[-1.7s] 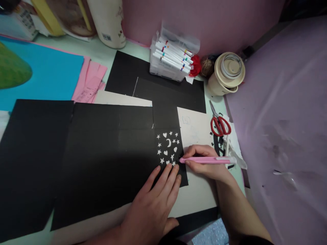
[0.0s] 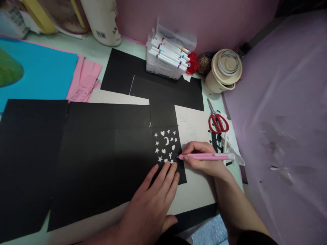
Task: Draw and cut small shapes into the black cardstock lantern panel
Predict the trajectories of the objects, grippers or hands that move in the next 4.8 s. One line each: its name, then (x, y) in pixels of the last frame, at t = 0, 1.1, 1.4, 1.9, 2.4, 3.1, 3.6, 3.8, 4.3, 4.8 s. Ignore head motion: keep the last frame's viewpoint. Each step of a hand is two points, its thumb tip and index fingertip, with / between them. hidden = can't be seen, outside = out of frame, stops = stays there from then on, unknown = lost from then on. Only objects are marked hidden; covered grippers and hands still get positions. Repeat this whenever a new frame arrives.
pink craft knife pen: (206, 157) (206, 157) (206, 158) (205, 158) (205, 157) (205, 160) (210, 167) (205, 175) (203, 175) (200, 180)
right hand: (183, 157)/(185, 158) (184, 158)/(184, 159) (183, 159)/(183, 159) (183, 159)/(182, 159) (184, 158)/(183, 158) (182, 159)/(183, 160) (189, 157)/(188, 155) (183, 161)/(183, 162) (182, 161)/(181, 161) (180, 164)/(180, 164)

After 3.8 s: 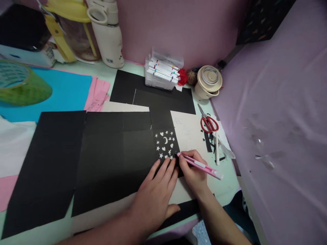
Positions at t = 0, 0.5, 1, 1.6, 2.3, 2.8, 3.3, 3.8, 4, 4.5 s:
pink craft knife pen: (199, 165) (197, 165) (195, 170) (195, 172) (198, 168) (199, 168) (202, 163) (198, 163) (198, 163) (198, 165)

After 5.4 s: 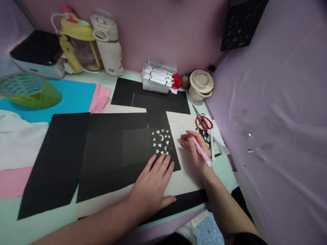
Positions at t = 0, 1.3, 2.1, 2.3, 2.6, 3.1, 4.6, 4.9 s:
pink craft knife pen: (200, 150) (194, 155) (199, 162) stops
black cardstock lantern panel with star cutouts: (109, 151) (115, 141) (114, 139) (114, 138) (116, 137) (120, 136) (132, 129) (130, 131)
left hand: (178, 198)/(174, 164) (167, 159)/(163, 148) (168, 162)/(172, 158) (168, 161)/(171, 157) (169, 162)/(172, 157) (171, 163)/(169, 151) (176, 166)/(179, 162) (176, 167)/(178, 162)
right hand: (190, 139)/(187, 133) (178, 147)/(174, 141) (181, 159)/(181, 158) (181, 159)/(180, 159) (180, 158)/(179, 159) (182, 156)/(183, 159) (182, 164)/(184, 154) (180, 164)/(180, 155)

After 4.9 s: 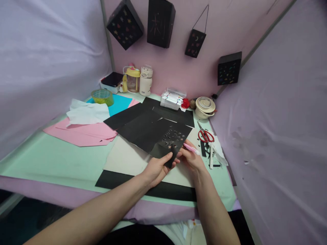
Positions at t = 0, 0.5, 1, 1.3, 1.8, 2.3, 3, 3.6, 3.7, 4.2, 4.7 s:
pink craft knife pen: (191, 148) (190, 148) (210, 146) (195, 149) (192, 148) (190, 145) (201, 149) stops
black cardstock lantern panel with star cutouts: (147, 127) (148, 127) (146, 127) (145, 128) (144, 128) (144, 134) (141, 130) stops
left hand: (173, 153)/(176, 150) (175, 153)/(177, 152) (175, 153)/(178, 153) (176, 153)/(178, 151) (179, 157)/(181, 159) (178, 172)/(181, 168) (172, 168)/(182, 154) (172, 168)/(181, 154) unknown
right hand: (176, 148)/(177, 143) (177, 148)/(180, 143) (204, 140)/(209, 141) (184, 143)/(186, 146) (180, 146)/(185, 143) (187, 142)/(190, 143) (190, 147)/(190, 147) (188, 149)/(187, 150) stops

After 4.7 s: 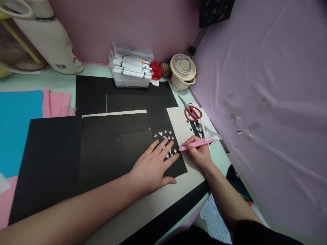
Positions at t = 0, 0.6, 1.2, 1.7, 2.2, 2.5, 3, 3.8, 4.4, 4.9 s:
pink craft knife pen: (199, 144) (198, 143) (198, 143) (199, 147) (199, 145) (199, 144) (201, 155) (199, 160) stops
right hand: (186, 144)/(185, 147) (186, 144)/(185, 146) (185, 144)/(185, 146) (186, 144)/(190, 148) (185, 146)/(189, 148) (185, 144)/(189, 148) (184, 151)/(185, 152) (184, 150)/(186, 155) stops

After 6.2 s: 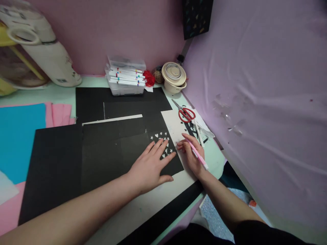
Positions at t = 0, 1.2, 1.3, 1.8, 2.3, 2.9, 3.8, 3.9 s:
pink craft knife pen: (196, 153) (183, 144) (180, 143) (178, 148) (191, 158) (194, 158) (190, 161) (191, 160)
black cardstock lantern panel with star cutouts: (103, 158) (106, 165) (105, 163) (105, 164) (117, 155) (122, 162) (119, 157) (122, 158)
left hand: (174, 179)/(174, 153) (167, 161)/(167, 148) (167, 160)/(166, 147) (163, 154)/(159, 141) (50, 169)/(1, 158) (78, 167)/(32, 154) (70, 169)/(17, 159) (67, 168)/(25, 155)
right hand: (186, 142)/(183, 135) (172, 150)/(178, 142) (172, 146)/(177, 142) (174, 144)/(177, 142) (182, 147)/(187, 144) (184, 148)/(187, 145) (188, 149)/(189, 147) (188, 149)/(190, 146)

